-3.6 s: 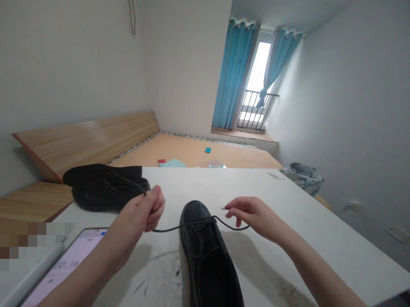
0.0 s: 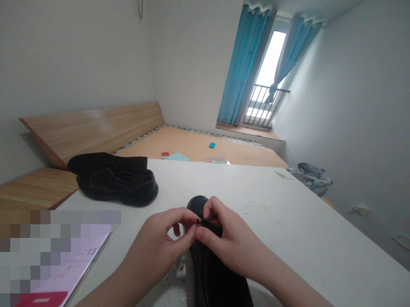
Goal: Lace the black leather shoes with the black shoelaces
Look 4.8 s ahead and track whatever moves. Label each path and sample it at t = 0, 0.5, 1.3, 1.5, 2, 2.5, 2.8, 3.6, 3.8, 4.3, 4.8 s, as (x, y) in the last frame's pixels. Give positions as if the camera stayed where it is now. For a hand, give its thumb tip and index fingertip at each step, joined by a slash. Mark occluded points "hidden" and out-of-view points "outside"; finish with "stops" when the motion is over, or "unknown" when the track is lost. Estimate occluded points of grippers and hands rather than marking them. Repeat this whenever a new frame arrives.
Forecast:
black leather shoe: (215, 260) (214, 261) (214, 263) (215, 265) (218, 265) (212, 264) (221, 268) (216, 259) (216, 259) (222, 263) (225, 265)
black shoelace: (199, 223) (200, 221) (201, 224) (200, 224) (225, 225) (219, 256) (223, 209) (214, 221) (211, 224) (222, 225) (219, 224)
left hand: (195, 225)/(200, 227) (195, 225)/(198, 229) (195, 226)/(199, 229) (197, 225)/(203, 220) (207, 250)/(205, 210) (207, 251)/(204, 215) (204, 247)/(207, 239) (157, 179)/(152, 195) (184, 196)/(184, 200) (223, 236)/(223, 239) (217, 227)/(208, 237)
right hand: (197, 225)/(205, 225) (206, 210)/(207, 222) (200, 223)/(193, 237) (196, 223)/(199, 243) (252, 216)/(248, 225) (228, 288)/outside (234, 175)/(237, 180) (249, 192)/(247, 197) (241, 228)/(238, 237) (232, 232)/(233, 240) (228, 215)/(230, 237)

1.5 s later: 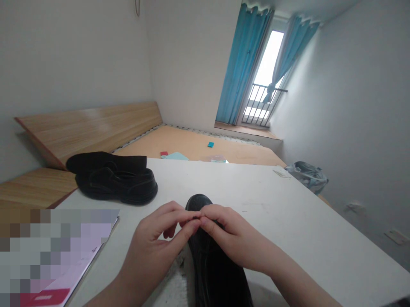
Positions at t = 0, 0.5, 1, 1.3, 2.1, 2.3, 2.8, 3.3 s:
black leather shoe: (214, 258) (218, 260) (211, 258) (220, 262) (215, 254) (215, 254) (221, 257) (224, 258)
black shoelace: (200, 220) (224, 221) (218, 247) (222, 205) (213, 217) (210, 220) (221, 221) (218, 220)
left hand: (196, 221)/(202, 216) (206, 246)/(204, 207) (206, 247)/(203, 212) (203, 242)/(207, 234) (157, 177)/(152, 192) (184, 193)/(184, 197) (222, 232)/(222, 235) (216, 223)/(207, 233)
right hand: (196, 219)/(198, 238) (250, 212)/(246, 220) (227, 275)/outside (232, 173)/(235, 178) (247, 190)/(245, 194) (239, 224)/(236, 232) (231, 228)/(231, 235) (227, 210)/(228, 232)

